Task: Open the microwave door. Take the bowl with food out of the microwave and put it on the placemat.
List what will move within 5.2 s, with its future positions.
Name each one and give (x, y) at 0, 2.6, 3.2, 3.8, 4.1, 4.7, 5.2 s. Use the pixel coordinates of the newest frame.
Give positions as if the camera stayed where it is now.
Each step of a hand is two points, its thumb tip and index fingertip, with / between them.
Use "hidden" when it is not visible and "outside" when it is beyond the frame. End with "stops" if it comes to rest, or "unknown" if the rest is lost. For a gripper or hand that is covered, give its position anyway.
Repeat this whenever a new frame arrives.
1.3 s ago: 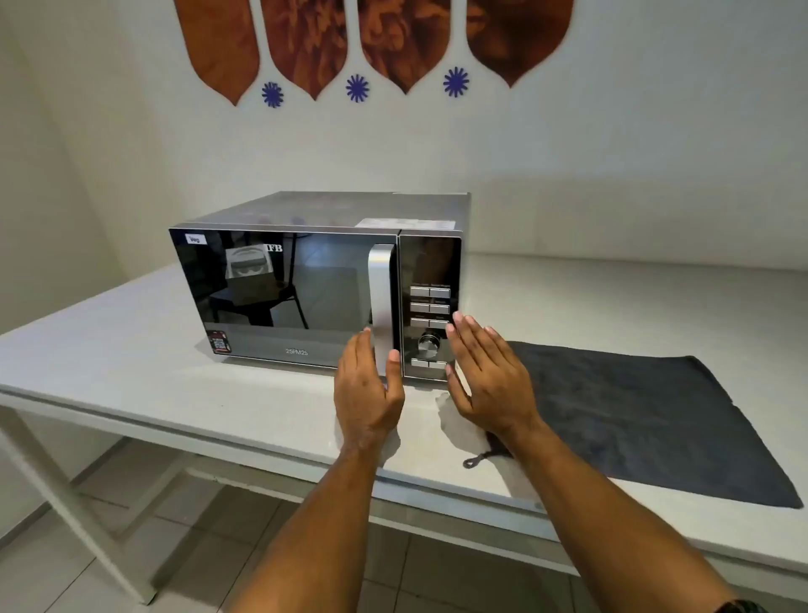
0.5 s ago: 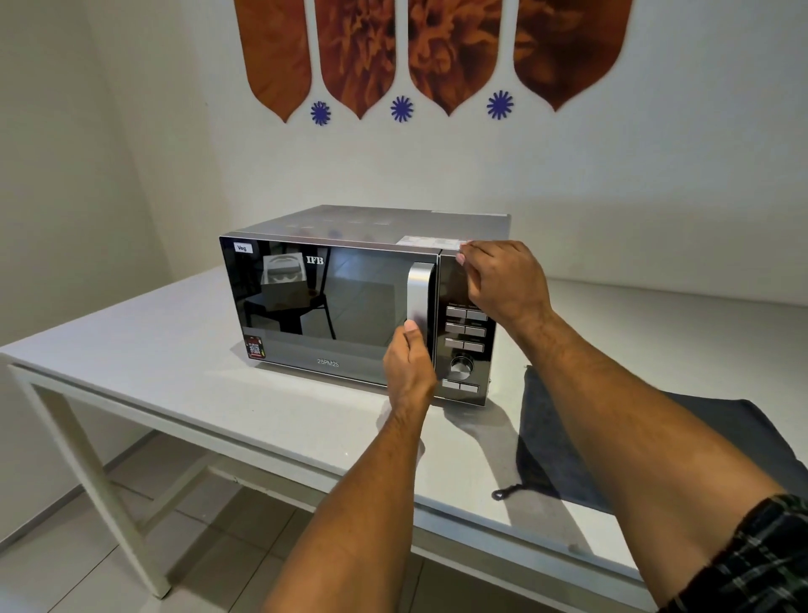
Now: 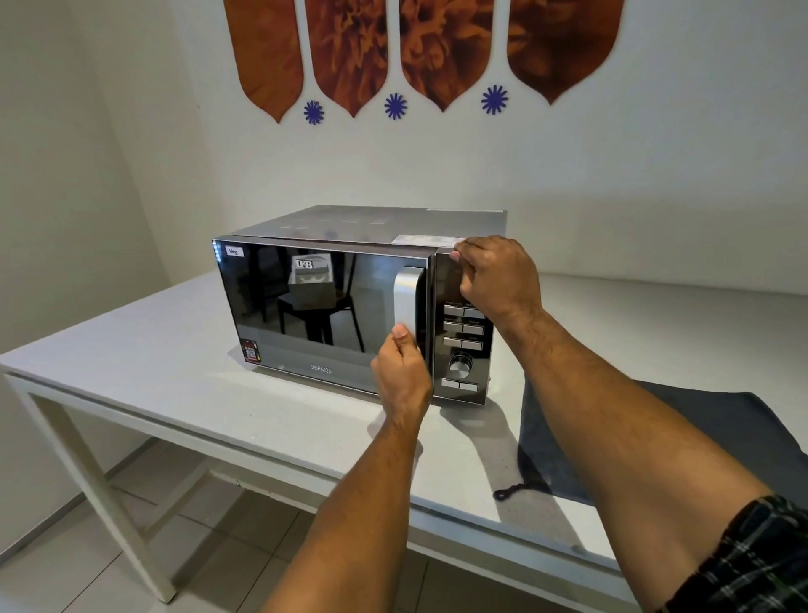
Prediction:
microwave door: (326, 317) (159, 387) (102, 360) (133, 347) stops
glass bowl with yellow food: hidden (356, 304) (356, 304) (356, 304) (356, 304) (360, 309) (344, 317)
left hand: (398, 322)/(420, 354) (192, 283)/(167, 269) (163, 277)/(138, 266) (259, 298)/(260, 321) (304, 293)/(313, 311) (333, 282)/(351, 294) (306, 284)/(325, 300)
right hand: (460, 256)/(462, 251) (213, 425)/(203, 430) (164, 419)/(161, 420) (303, 328)/(321, 323) (375, 295)/(385, 299) (382, 286)/(376, 298) (363, 298)/(350, 308)

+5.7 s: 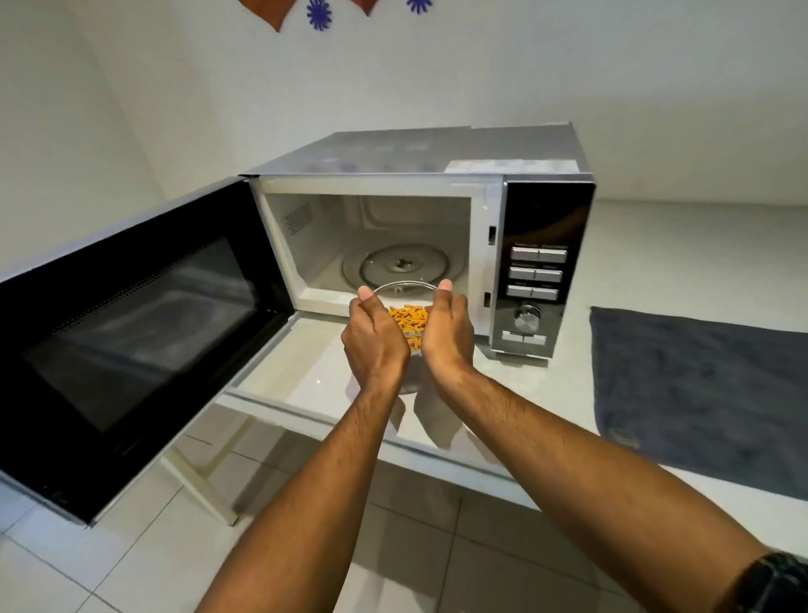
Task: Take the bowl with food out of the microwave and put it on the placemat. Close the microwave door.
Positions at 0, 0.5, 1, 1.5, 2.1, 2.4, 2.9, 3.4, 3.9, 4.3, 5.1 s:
microwave door: (133, 331) (133, 331) (133, 331) (133, 331) (133, 331) (133, 331) (133, 331) (133, 331) (98, 351) (168, 356) (304, 347)
glass bowl with yellow food: (409, 321) (570, 369) (788, 379) outside stops
left hand: (357, 290)/(378, 302) (533, 338)/(540, 352) (758, 336)/(730, 357) (784, 332)/(754, 350) (747, 355)/(715, 312) (652, 358)/(633, 318) (464, 356)/(446, 310) (258, 272)/(228, 213) (198, 233)/(157, 238) (196, 211)/(186, 213) (278, 206)/(281, 218)
right hand: (449, 282)/(434, 297) (642, 339)/(596, 354) outside/(791, 364) outside (794, 347)/outside (683, 354)/(693, 331) (479, 384)/(481, 341) (328, 382)/(335, 358) (236, 392)/(239, 406) (251, 408)/(241, 416) (387, 326)/(378, 331)

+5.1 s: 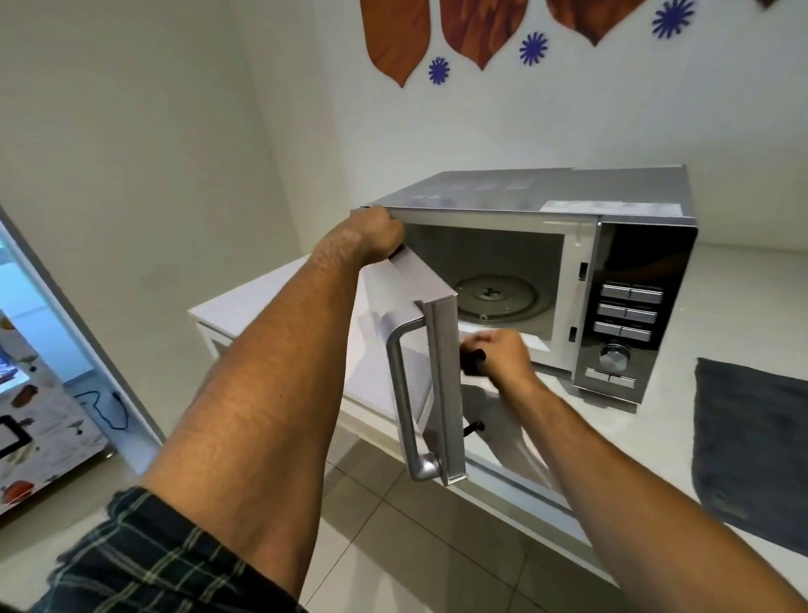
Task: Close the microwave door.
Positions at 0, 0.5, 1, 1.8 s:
microwave door: (401, 344) (445, 306) (462, 293) (458, 286)
left hand: (392, 230)/(392, 241) (467, 223)/(455, 208) (515, 212)/(500, 189) (534, 211)/(515, 190)
right hand: (471, 341)/(462, 344) (507, 256)/(505, 246) (572, 229)/(582, 214) (589, 222)/(628, 223)

